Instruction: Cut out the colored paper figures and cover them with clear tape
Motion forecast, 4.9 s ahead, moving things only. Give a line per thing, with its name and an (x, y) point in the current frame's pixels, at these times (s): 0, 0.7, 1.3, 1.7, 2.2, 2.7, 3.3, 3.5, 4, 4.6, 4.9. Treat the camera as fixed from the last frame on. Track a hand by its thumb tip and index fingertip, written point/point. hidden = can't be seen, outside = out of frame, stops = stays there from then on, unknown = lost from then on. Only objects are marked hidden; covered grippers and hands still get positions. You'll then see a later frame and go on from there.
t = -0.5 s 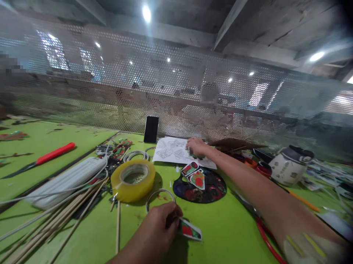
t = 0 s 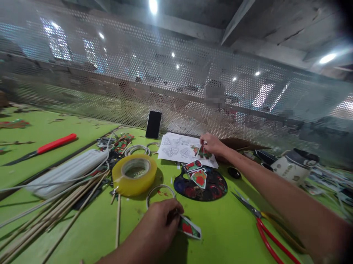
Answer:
tapered paper cutout with dark round end: (189, 228) (188, 229) (193, 214) (193, 210) (187, 220) (184, 230) (186, 240) (187, 242) (194, 236) (195, 238) (194, 243)
paper piece with two red-green figures: (193, 166) (194, 166) (205, 161) (210, 157) (196, 181) (195, 198) (202, 208) (204, 215) (242, 177) (228, 201) (231, 213)
left hand: (175, 219)/(184, 219) (177, 220)/(183, 219) (188, 210)/(183, 205) (188, 214)/(183, 203) (184, 199)/(180, 197) (184, 201)/(177, 209) (188, 207)/(179, 217) (190, 207)/(180, 217) (190, 212)/(185, 213) (189, 228)/(187, 229) (187, 233)/(185, 232)
right hand: (198, 144)/(198, 142) (200, 165)/(202, 165) (211, 158)/(210, 160) (216, 154)/(214, 156) (206, 179)/(211, 179) (203, 186)/(204, 186) (213, 193)/(213, 204) (214, 209)/(216, 218) (249, 186)/(247, 188) (238, 202)/(230, 190) (238, 205)/(227, 198)

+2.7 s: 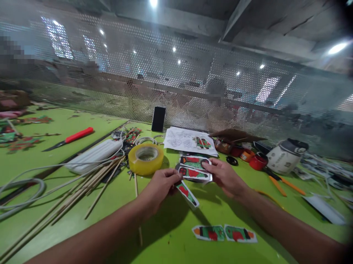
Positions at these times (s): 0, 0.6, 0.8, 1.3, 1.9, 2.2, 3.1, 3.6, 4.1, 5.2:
green paper cutout with orange tip: (240, 235) (240, 235) (240, 235) (240, 235) (240, 235) (240, 235) (233, 235) hidden hidden (239, 232)
tapered paper cutout with dark round end: (187, 194) (188, 200) (189, 201) (193, 200) (194, 204) (192, 207) (181, 211) (176, 232) stops
paper piece with two red-green figures: (195, 169) (200, 176) (202, 181) (234, 157) (222, 179) (225, 188) (227, 192) stops
left hand: (187, 175)/(182, 182) (190, 179)/(183, 187) (192, 179)/(184, 188) (192, 183)/(188, 186) (191, 196)/(189, 197) (189, 199)/(188, 200) (177, 205)/(178, 211) (166, 223)/(170, 230) (170, 221)/(173, 225) (200, 195)/(199, 197)
right hand: (202, 164)/(203, 166) (209, 169)/(210, 178) (210, 180)/(212, 188) (240, 165)/(239, 168) (231, 179)/(225, 172) (232, 182)/(223, 178) (223, 221)/(213, 217) (226, 252)/(212, 248) (229, 250)/(214, 241) (232, 172)/(229, 176)

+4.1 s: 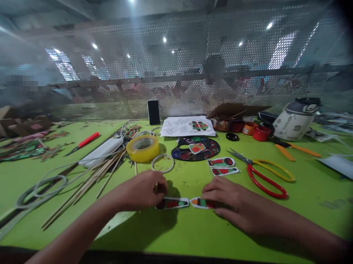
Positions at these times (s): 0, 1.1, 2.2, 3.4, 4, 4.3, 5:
yellowish roll of clear tape: (143, 147) (143, 147) (143, 147) (131, 115) outside outside (198, 195)
left hand: (162, 194)/(166, 197) (186, 169)/(187, 172) (175, 163)/(175, 166) (129, 122)/(134, 117) (141, 195)/(168, 211) (154, 224)/(184, 218) (153, 166)/(168, 170)
right hand: (215, 211)/(202, 205) (224, 145)/(222, 151) unknown

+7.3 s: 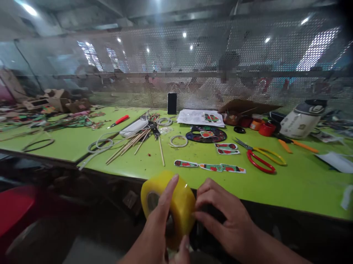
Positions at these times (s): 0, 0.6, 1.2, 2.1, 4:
yellowish roll of clear tape: (170, 209) (181, 231) (188, 256) (192, 249) hidden
left hand: (184, 239)/(176, 181) (192, 254)/(195, 192) (197, 262)/(202, 222) outside/(200, 220) unknown
right hand: (198, 217)/(198, 215) (199, 242)/(199, 250) (210, 244)/(221, 258) (207, 242)/(207, 249) (271, 170)/(273, 173)

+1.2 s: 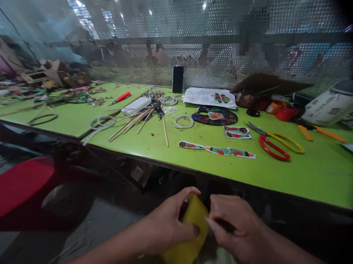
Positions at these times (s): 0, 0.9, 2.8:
yellowish roll of clear tape: (189, 229) (193, 222) hidden
left hand: (197, 235)/(204, 200) (198, 242)/(201, 198) unknown
right hand: (211, 222)/(222, 235) (207, 218)/(207, 224) (293, 157)/(293, 160)

